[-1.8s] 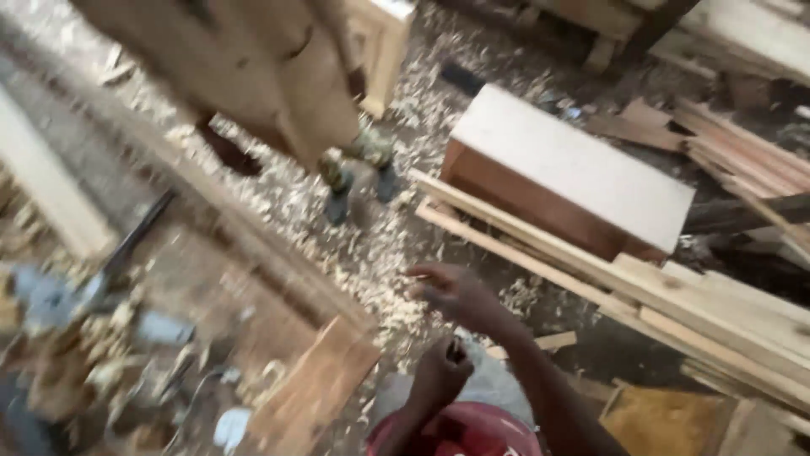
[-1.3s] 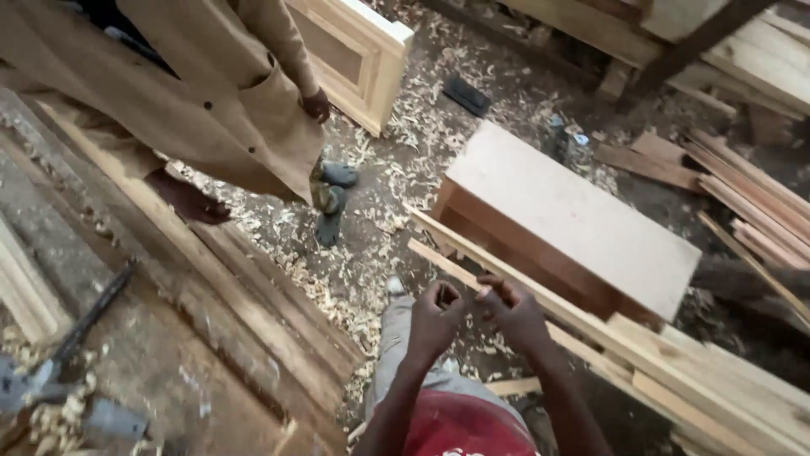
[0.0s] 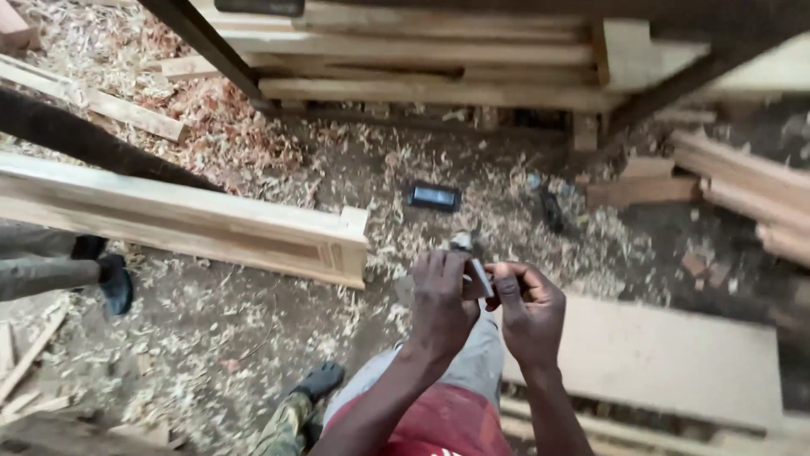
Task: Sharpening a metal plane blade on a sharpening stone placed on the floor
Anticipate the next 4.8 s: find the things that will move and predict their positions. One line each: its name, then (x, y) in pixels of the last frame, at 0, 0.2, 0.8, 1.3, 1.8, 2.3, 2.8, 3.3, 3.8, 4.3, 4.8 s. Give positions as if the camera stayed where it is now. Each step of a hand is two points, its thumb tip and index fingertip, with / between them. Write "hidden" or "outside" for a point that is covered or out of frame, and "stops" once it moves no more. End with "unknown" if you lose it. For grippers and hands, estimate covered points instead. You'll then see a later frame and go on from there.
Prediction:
slotted steel plane blade: (447, 284) (472, 186) outside outside outside outside outside outside outside outside (527, 6)
left hand: (457, 288)/(466, 272) (487, 179)/(497, 157) outside outside outside outside outside outside outside outside outside
right hand: (500, 267)/(488, 271) (519, 157)/(503, 167) outside outside outside outside outside outside outside outside outside

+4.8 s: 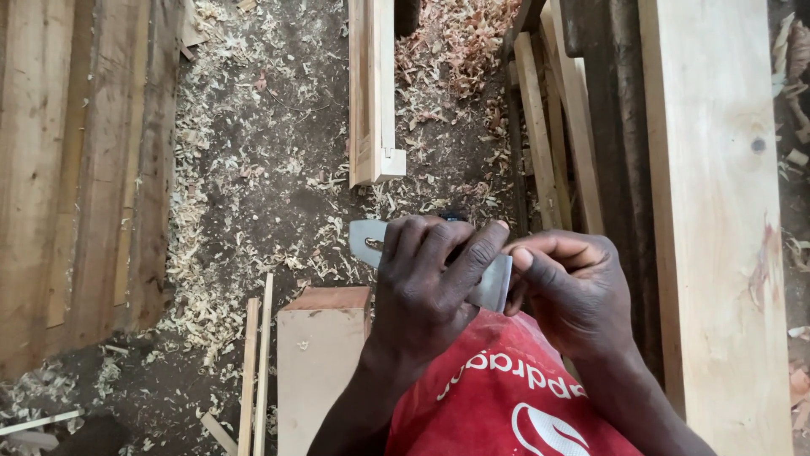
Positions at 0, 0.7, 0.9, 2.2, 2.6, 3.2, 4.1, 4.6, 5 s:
slotted steel plane blade: (430, 262) (431, 279) (436, 281) (450, 294) (455, 294) (454, 292) (542, 308) (598, 325) (584, 317)
left hand: (487, 246)/(500, 223) (483, 269)/(502, 242) (470, 277)/(506, 245) (520, 290)/(528, 257) (533, 296)/(530, 258) (519, 283)/(530, 254) (575, 286)/(565, 237) (609, 294)/(630, 275) (563, 310)/(640, 275)
right hand: (515, 257)/(502, 260) (514, 275)/(502, 283) (521, 279)/(505, 284) (530, 294)/(520, 303) (531, 295)/(520, 306) (530, 299)/(517, 309) (569, 305)/(573, 264) (686, 286)/(647, 299) (685, 308)/(635, 294)

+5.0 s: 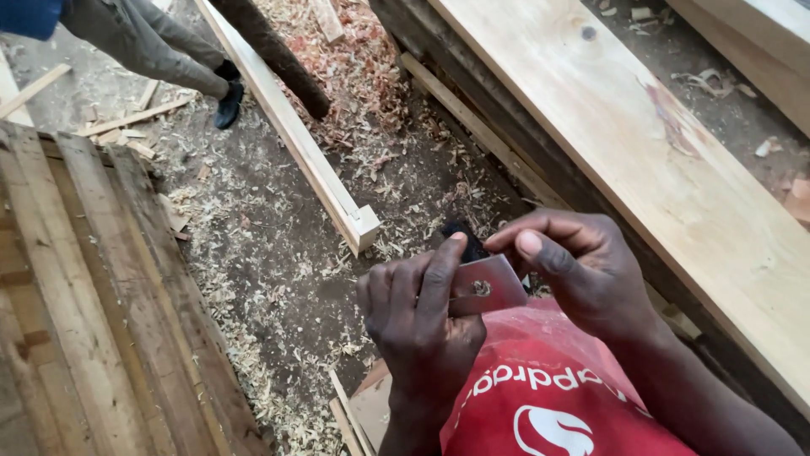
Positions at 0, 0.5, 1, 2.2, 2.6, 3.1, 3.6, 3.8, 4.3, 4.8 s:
slotted steel plane blade: (449, 293) (465, 307) (468, 306) (465, 281) (473, 280) (486, 292) (518, 311) (516, 315) (461, 289) (463, 289)
left hand: (435, 296)/(457, 238) (481, 273)/(494, 250) (489, 288)/(488, 246) (475, 257)/(459, 224) (489, 251)/(486, 227) (499, 270)/(512, 227) (545, 294)/(535, 328) (548, 292)/(573, 301) (475, 267)/(455, 238) (478, 266)/(465, 239)
right hand: (519, 238)/(493, 245) (529, 283)/(508, 276) (528, 279)/(512, 275) (542, 233)/(521, 247) (519, 246)/(527, 250) (551, 225)/(561, 194) (524, 265)/(533, 209) (536, 211)/(537, 197) (540, 249)/(504, 255) (527, 241)/(508, 243)

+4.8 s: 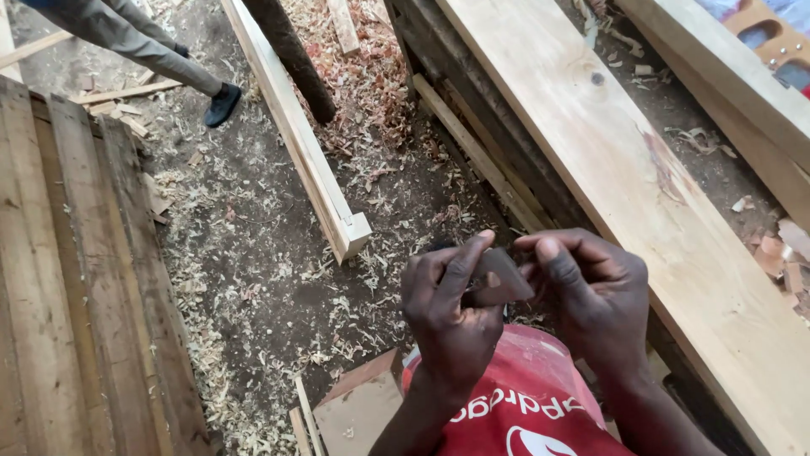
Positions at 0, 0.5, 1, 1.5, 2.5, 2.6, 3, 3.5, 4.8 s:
slotted steel plane blade: (473, 284) (465, 288) (484, 304) (482, 295) (484, 284) (482, 287) (529, 268) (516, 291) (466, 254)
left hand: (489, 264)/(484, 235) (487, 277)/(449, 219) (507, 328)/(481, 254) (512, 309)/(474, 248) (459, 279)/(498, 256) (459, 279)/(498, 276) (473, 305)/(486, 269) (461, 303)/(469, 284) (437, 272)/(437, 258)
right hand: (541, 244)/(521, 246) (531, 283)/(511, 255) (549, 262)/(539, 267) (521, 297)/(499, 287) (503, 298)/(517, 257) (502, 299)/(517, 259) (532, 284)/(495, 269) (517, 289)/(481, 268) (477, 273)/(451, 256)

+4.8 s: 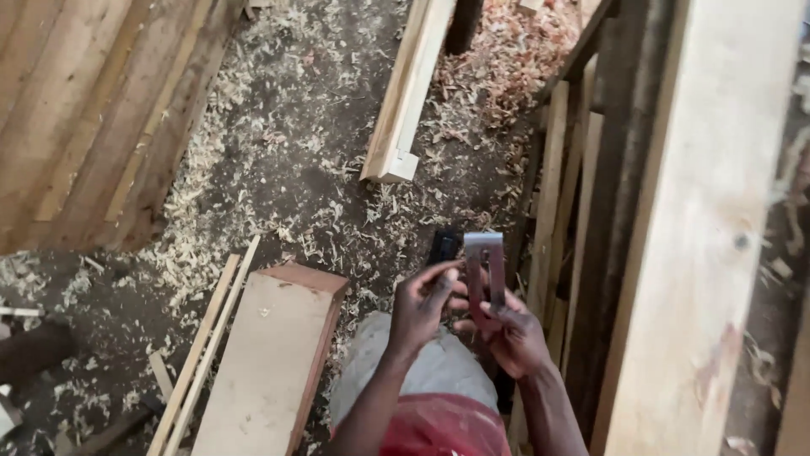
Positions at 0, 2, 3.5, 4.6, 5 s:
slotted steel plane blade: (486, 279) (445, 267) (434, 284) (437, 279) (439, 279)
left hand: (455, 276)/(460, 261) (387, 303)/(388, 300) (437, 287)/(437, 280) (440, 283)/(451, 277) (439, 285)/(453, 278)
right hand: (482, 303)/(471, 268) (452, 269)/(441, 264) (453, 280)/(445, 280) (449, 286)/(445, 286) (452, 287)/(448, 288)

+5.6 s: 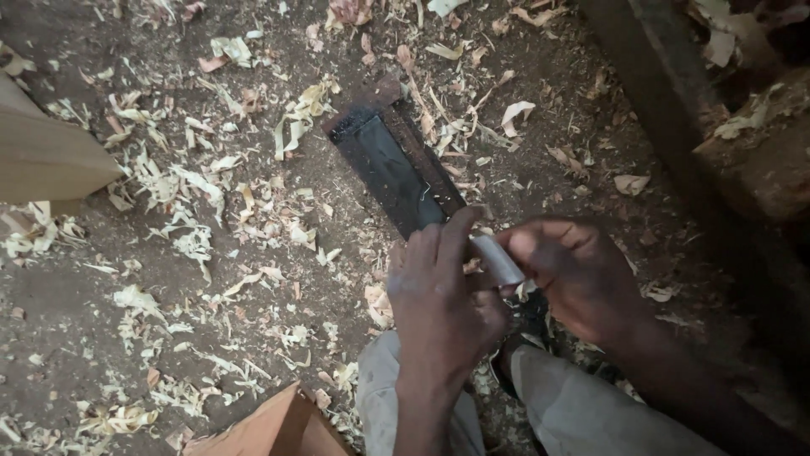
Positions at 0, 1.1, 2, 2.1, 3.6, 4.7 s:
slotted steel plane blade: (461, 272) (466, 258) (460, 255) (463, 255) (371, 162) (479, 273)
left hand: (474, 289)/(479, 220) (494, 254)/(445, 222) (436, 234)/(453, 205) (437, 234)/(456, 204) (415, 217)/(366, 152) (496, 327)/(476, 266)
right hand: (514, 245)/(496, 246) (548, 199)/(524, 222) (486, 275)/(494, 217) (486, 273)/(489, 223) (379, 169)/(364, 140) (491, 283)/(488, 248)

